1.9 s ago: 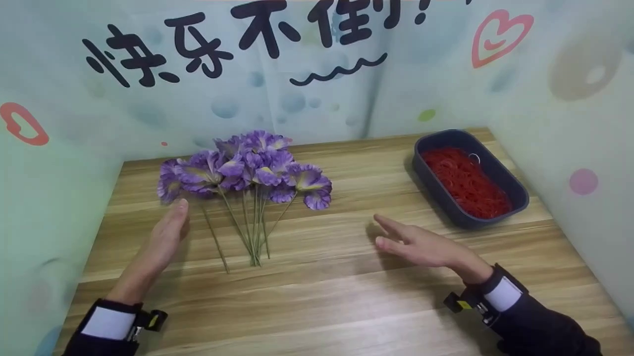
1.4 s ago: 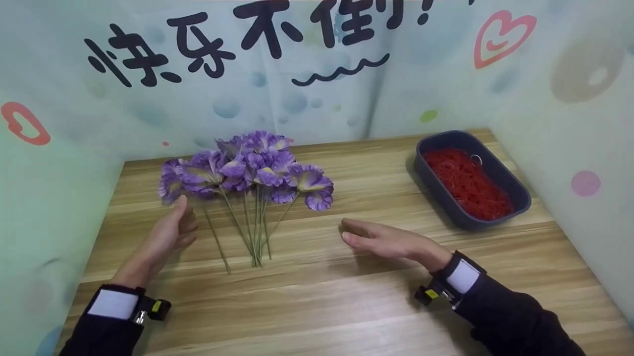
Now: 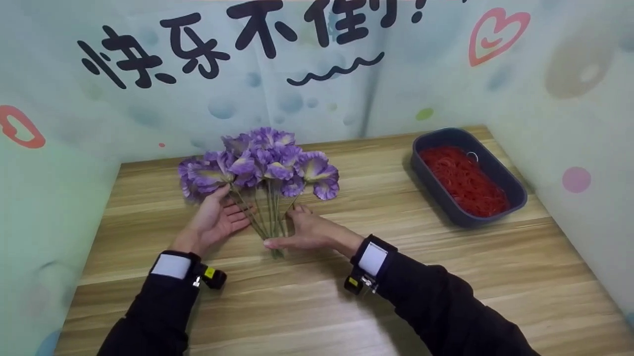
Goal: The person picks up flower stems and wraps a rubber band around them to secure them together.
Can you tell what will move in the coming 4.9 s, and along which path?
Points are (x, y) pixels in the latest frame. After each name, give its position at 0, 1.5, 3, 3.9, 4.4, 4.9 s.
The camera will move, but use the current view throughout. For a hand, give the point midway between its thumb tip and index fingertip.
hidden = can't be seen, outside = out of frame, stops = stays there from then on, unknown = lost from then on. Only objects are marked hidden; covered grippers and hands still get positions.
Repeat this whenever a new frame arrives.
bunch of purple artificial flowers: (262, 178) (270, 170) (240, 164) (221, 185) (230, 200) (229, 203)
left hand: (232, 186) (270, 180) (267, 160) (251, 174) (251, 192) (250, 200)
right hand: (275, 217) (293, 200) (292, 203) (297, 214) (297, 226) (299, 231)

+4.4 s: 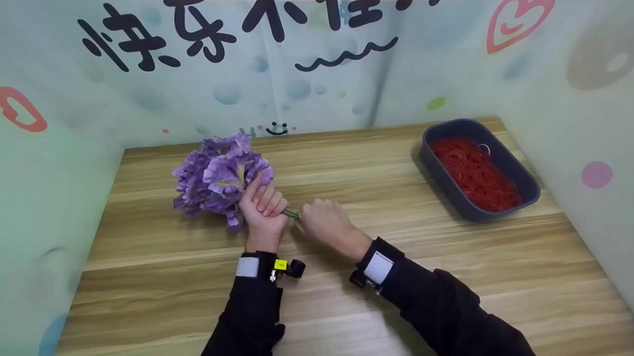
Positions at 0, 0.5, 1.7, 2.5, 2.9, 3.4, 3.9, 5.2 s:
red rubber band: hidden hidden hidden hidden hidden hidden (471, 168) (359, 193)
right hand: (302, 215) (304, 220) (418, 154) (462, 169) (464, 168) (466, 165) (469, 160) (368, 191)

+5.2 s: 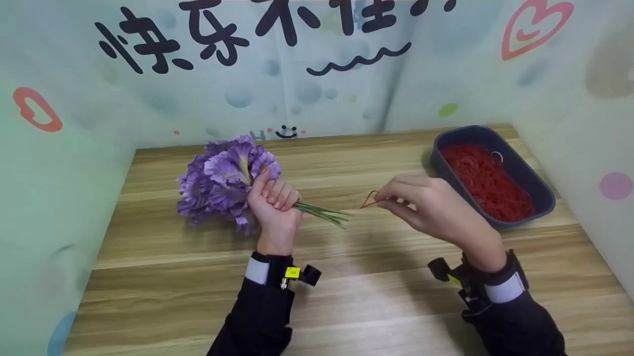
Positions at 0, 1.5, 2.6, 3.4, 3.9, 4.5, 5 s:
bunch of purple artificial flowers: (243, 187) (274, 182) (266, 180) (230, 187) (234, 185) (258, 180) (264, 182)
red rubber band: (369, 200) (343, 219) (342, 218) (316, 230) (321, 233) (345, 218) (351, 218)
left hand: (267, 175) (301, 180) (292, 181) (259, 181) (269, 184) (290, 186) (296, 187)
right hand: (378, 198) (346, 209) (340, 206) (314, 255) (322, 254) (355, 202) (356, 191)

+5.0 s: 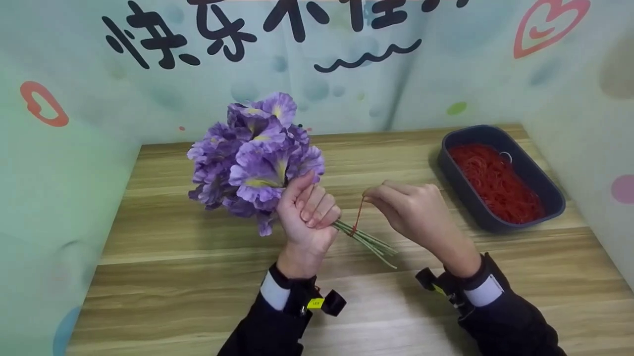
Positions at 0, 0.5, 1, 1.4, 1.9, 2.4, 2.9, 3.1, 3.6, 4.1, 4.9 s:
bunch of purple artificial flowers: (271, 180) (267, 178) (265, 175) (269, 176) (273, 181) (244, 183) (227, 185) (222, 185) stops
red rubber band: (358, 218) (355, 223) (351, 229) (358, 224) (361, 221) (334, 224) (323, 226) (320, 232) (321, 232) (329, 230) (338, 222)
left hand: (303, 186) (300, 184) (301, 184) (304, 185) (306, 188) (274, 185) (258, 185) (257, 186) (261, 186) (269, 187) (268, 189)
right hand: (363, 191) (364, 205) (361, 227) (367, 203) (367, 189) (331, 229) (318, 246) (316, 251) (318, 255) (334, 249) (358, 229)

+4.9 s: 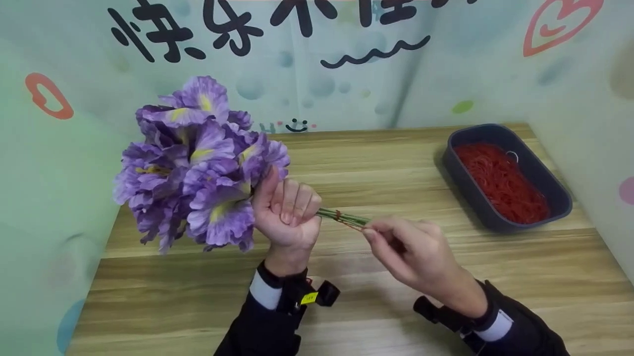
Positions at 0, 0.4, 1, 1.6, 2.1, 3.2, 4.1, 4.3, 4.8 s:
bunch of purple artificial flowers: (225, 179) (223, 179) (214, 181) (215, 181) (213, 182) (218, 177) (253, 173) stops
red rubber band: (345, 220) (344, 215) (339, 210) (341, 209) (339, 208) (342, 215) (354, 229) stops
left hand: (274, 185) (271, 184) (263, 184) (261, 183) (256, 182) (261, 181) (289, 182) stops
right hand: (364, 227) (371, 213) (371, 209) (377, 204) (377, 200) (370, 207) (362, 218) stops

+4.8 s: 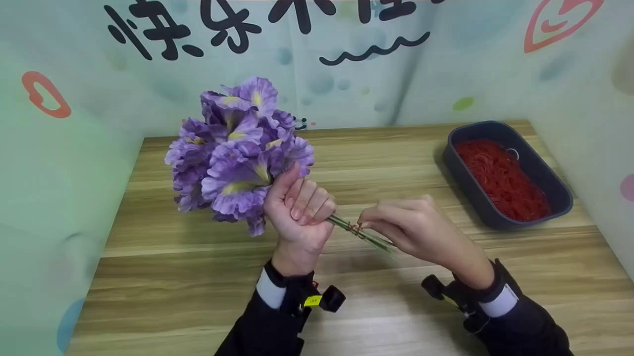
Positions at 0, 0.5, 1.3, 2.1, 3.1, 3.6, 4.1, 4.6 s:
bunch of purple artificial flowers: (255, 171) (250, 171) (247, 172) (248, 173) (271, 164) (276, 161) (284, 156) (312, 141)
left hand: (291, 181) (286, 180) (284, 179) (285, 178) (307, 178) (311, 176) (326, 168) (351, 181)
right hand: (361, 218) (370, 197) (345, 203) (345, 217) (352, 231) (356, 233) (357, 231) (364, 224)

